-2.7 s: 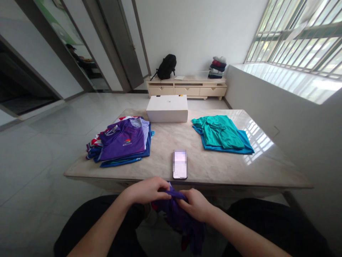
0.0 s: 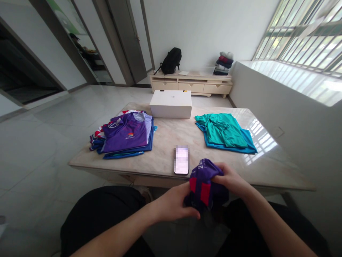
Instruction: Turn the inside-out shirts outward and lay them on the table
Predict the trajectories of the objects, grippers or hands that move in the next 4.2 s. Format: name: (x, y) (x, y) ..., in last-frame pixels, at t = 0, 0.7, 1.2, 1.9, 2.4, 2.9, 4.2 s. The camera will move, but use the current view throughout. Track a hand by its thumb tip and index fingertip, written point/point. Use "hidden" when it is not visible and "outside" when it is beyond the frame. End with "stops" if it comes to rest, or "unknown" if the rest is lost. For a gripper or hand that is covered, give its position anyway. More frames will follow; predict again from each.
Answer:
purple shirt with red and white pattern: (205, 186) (200, 194) (189, 212) (194, 201) (199, 199) (202, 187) (198, 195)
left hand: (202, 215)/(204, 192) (202, 199)/(203, 194) (205, 211)/(203, 198) (199, 190)/(194, 191) (202, 215)/(192, 203) (183, 182)/(187, 182) (175, 191)/(175, 195)
right hand: (208, 179)/(206, 175) (208, 186)/(210, 187) (203, 179)/(201, 182) (205, 189)/(199, 185) (214, 177)/(206, 175) (223, 155)/(221, 158) (223, 182)/(226, 186)

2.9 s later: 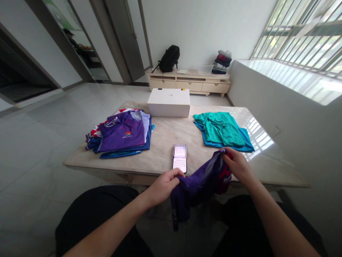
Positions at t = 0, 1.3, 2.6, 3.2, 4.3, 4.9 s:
purple shirt with red and white pattern: (200, 186) (196, 193) (191, 193) (191, 189) (191, 193) (180, 200)
left hand: (181, 181)/(185, 181) (173, 190)/(173, 194) (172, 196)/(170, 192) (175, 187)/(172, 194) (183, 178)/(179, 189) (185, 184)/(182, 193)
right hand: (221, 154)/(219, 156) (221, 181)/(224, 184) (215, 175)/(214, 177) (213, 169)/(215, 176) (205, 174)/(207, 180) (182, 186)/(181, 190)

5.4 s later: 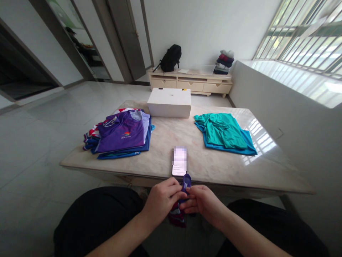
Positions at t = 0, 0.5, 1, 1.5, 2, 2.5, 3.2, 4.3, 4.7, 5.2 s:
purple shirt with red and white pattern: (180, 204) (179, 204) (185, 213) (186, 196) (188, 204) (186, 210) (198, 196) (242, 101) (331, 16) (231, 175)
left hand: (185, 192)/(182, 199) (180, 195)/(182, 200) (183, 195)/(187, 201) (177, 182)/(182, 182) (179, 195)/(187, 190) (186, 206)/(182, 180) (186, 199)/(185, 202) outside outside/(218, 0) (198, 188)/(206, 193)
right hand: (186, 187)/(183, 195) (187, 189)/(182, 198) (192, 205)/(189, 197) (195, 189)/(199, 192) (185, 212)/(184, 196) (186, 208)/(188, 203) (220, 178)/(219, 176) unknown

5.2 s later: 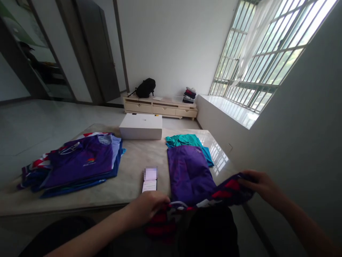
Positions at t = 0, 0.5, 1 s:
purple shirt with red and white pattern: (191, 186) (186, 174) (187, 172)
left hand: (163, 203)/(170, 205) (171, 175)/(176, 172) (178, 197)/(181, 197)
right hand: (235, 178)/(232, 178) (196, 155)/(194, 154) (188, 205)/(182, 183)

